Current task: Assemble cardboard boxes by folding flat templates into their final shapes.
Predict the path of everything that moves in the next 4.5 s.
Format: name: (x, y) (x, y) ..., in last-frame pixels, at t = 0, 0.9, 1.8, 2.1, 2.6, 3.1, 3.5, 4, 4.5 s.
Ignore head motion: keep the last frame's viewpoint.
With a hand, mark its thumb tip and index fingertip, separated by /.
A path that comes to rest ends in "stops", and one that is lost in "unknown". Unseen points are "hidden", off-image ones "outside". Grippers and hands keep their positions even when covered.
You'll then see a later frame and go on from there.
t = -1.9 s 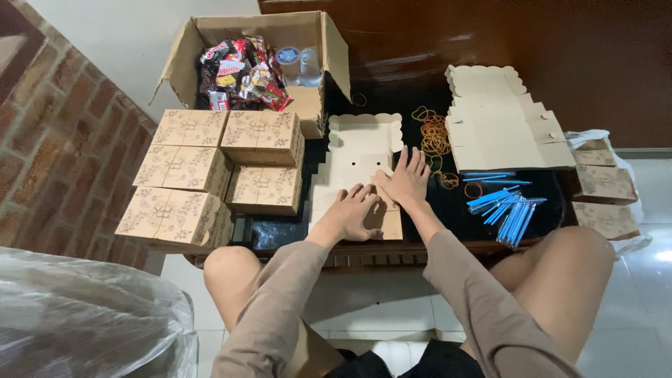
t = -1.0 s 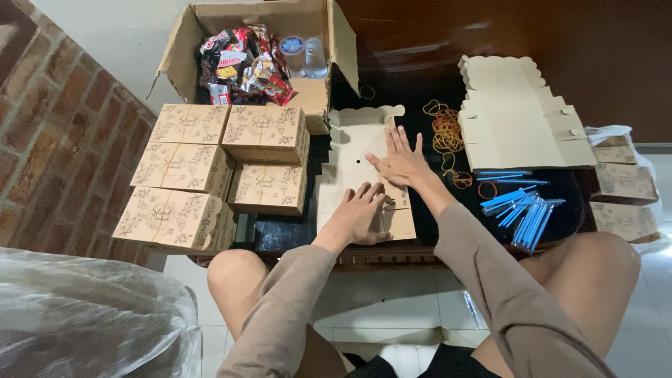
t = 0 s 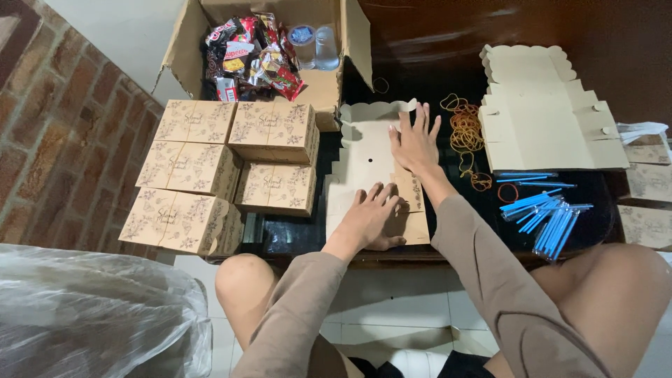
flat kraft cardboard box template: (380, 174) (384, 177) (383, 175) (386, 175) (390, 172) (393, 175) (394, 175) (393, 174) (397, 168)
left hand: (401, 244)/(397, 206) (405, 245)/(400, 208) (405, 243)/(402, 207) (410, 244)/(406, 205) (385, 212)/(388, 175) (395, 203)/(391, 174) (393, 202)/(390, 175) (393, 208)/(392, 179) (391, 218)/(395, 194)
right hand: (390, 126)/(399, 113) (388, 116)/(404, 105) (397, 177)/(416, 144) (407, 223)/(420, 177) (373, 303)/(373, 247) (369, 287)/(369, 242) (398, 258)/(395, 217) (413, 233)/(428, 199) (410, 221)/(434, 192)

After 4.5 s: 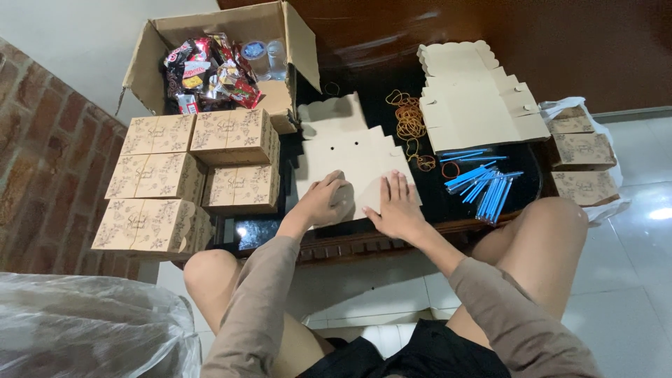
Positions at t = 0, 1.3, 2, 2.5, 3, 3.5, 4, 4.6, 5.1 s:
flat kraft cardboard box template: (345, 161) (358, 154) (360, 152) (361, 152) (360, 159) (363, 162) (364, 161) (360, 165) (355, 171)
left hand: (344, 206)/(347, 185) (320, 186)/(304, 183) (357, 235)/(337, 215) (362, 226)/(338, 199) (354, 211)/(334, 192) (329, 189)/(301, 181) (349, 197)/(340, 189) (365, 224)/(339, 204) (357, 209)/(331, 187)
right hand: (363, 208)/(383, 180) (350, 219)/(348, 194) (352, 220)/(354, 192) (352, 219)/(352, 193) (353, 230)/(357, 210) (352, 213)/(361, 202) (353, 212)/(361, 182) (350, 215)/(356, 183) (354, 229)/(357, 205)

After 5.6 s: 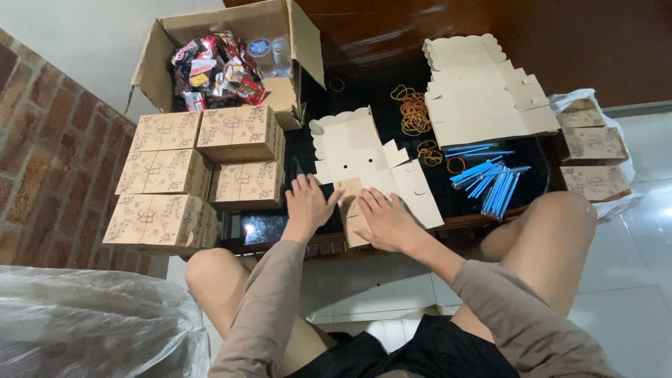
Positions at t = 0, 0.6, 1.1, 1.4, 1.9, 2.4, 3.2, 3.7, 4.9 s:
flat kraft cardboard box template: (362, 175) (365, 178) (366, 179) (370, 179) (371, 180) (372, 183) (372, 190) (373, 191) (374, 206)
left hand: (343, 190)/(309, 177) (335, 180)/(316, 173) (350, 203)/(341, 194) (355, 199)/(337, 184) (358, 201)/(340, 183) (360, 194)/(338, 176) (345, 187)/(335, 167) (344, 179)/(337, 163) (338, 172)/(330, 154)
right hand: (355, 232)/(360, 202) (357, 221)/(357, 198) (359, 211)/(357, 188) (360, 214)/(358, 177) (360, 210)/(356, 181) (359, 216)/(359, 189) (360, 223)/(358, 193) (361, 223)/(359, 194) (371, 248)/(360, 211)

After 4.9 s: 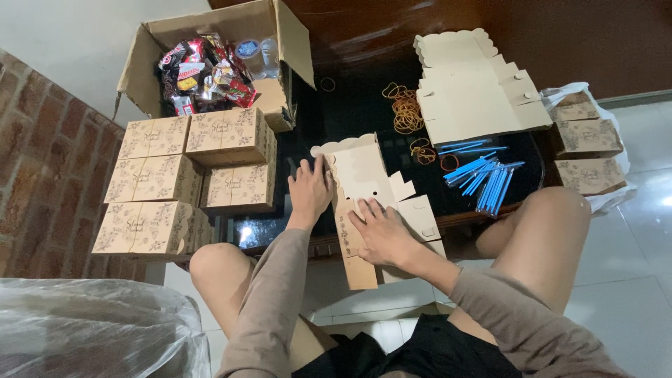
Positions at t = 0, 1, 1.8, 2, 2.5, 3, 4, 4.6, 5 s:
flat kraft cardboard box template: (365, 208) (366, 208) (365, 209) (366, 205) (363, 190) (355, 180) (353, 171) stops
left hand: (328, 174)/(319, 156) (325, 171)/(321, 148) (327, 196)/(326, 183) (335, 206)/(333, 197) (332, 221)/(336, 193) (343, 209)/(335, 191) (365, 234)/(367, 221) (342, 221)/(325, 203) (345, 235)/(348, 220)
right hand: (363, 251)/(351, 214) (360, 244)/(349, 211) (359, 239)/(350, 210) (355, 234)/(349, 205) (360, 209)/(357, 190) (361, 222)/(361, 196) (370, 204)/(363, 184) stops

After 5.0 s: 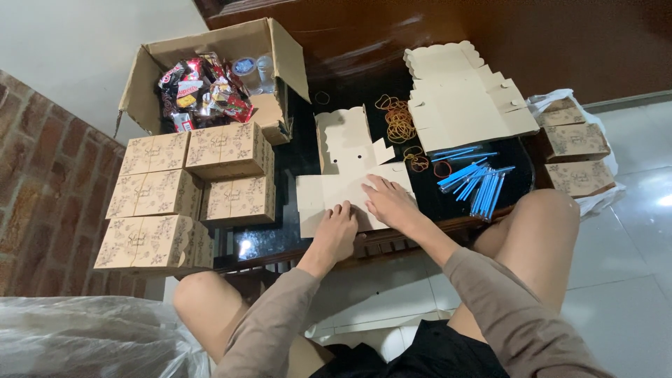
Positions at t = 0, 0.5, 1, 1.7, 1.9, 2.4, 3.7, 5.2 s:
left hand: (347, 235)/(349, 220) (334, 234)/(347, 212) (332, 227)/(348, 211) (333, 235)/(348, 218) (351, 235)/(350, 217) (335, 218)/(344, 216) (319, 222)/(322, 222) (384, 210)/(371, 224)
right hand: (368, 203)/(363, 187) (365, 206)/(368, 204) (369, 236)/(367, 206) (366, 241)/(369, 211) (367, 235)/(368, 211) (370, 220)/(373, 217) (393, 222)/(392, 224) (400, 203)/(393, 194)

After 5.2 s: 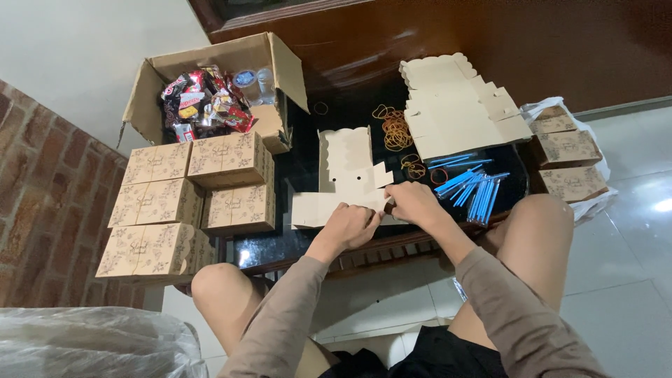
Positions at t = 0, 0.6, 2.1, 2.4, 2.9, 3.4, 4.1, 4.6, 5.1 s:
left hand: (380, 214)/(368, 229) (378, 214)/(374, 211) (384, 213)/(383, 195) (384, 212)/(383, 195) (381, 211)/(376, 192) (377, 207)/(373, 205) (373, 208)/(373, 210) stops
right hand: (396, 209)/(389, 200) (376, 192)/(387, 199) (399, 185)/(399, 185) (395, 186)/(399, 189) (386, 180)/(388, 181) (373, 200)/(376, 209) (376, 202)/(377, 210) (380, 204)/(386, 220) (383, 205)/(387, 217)

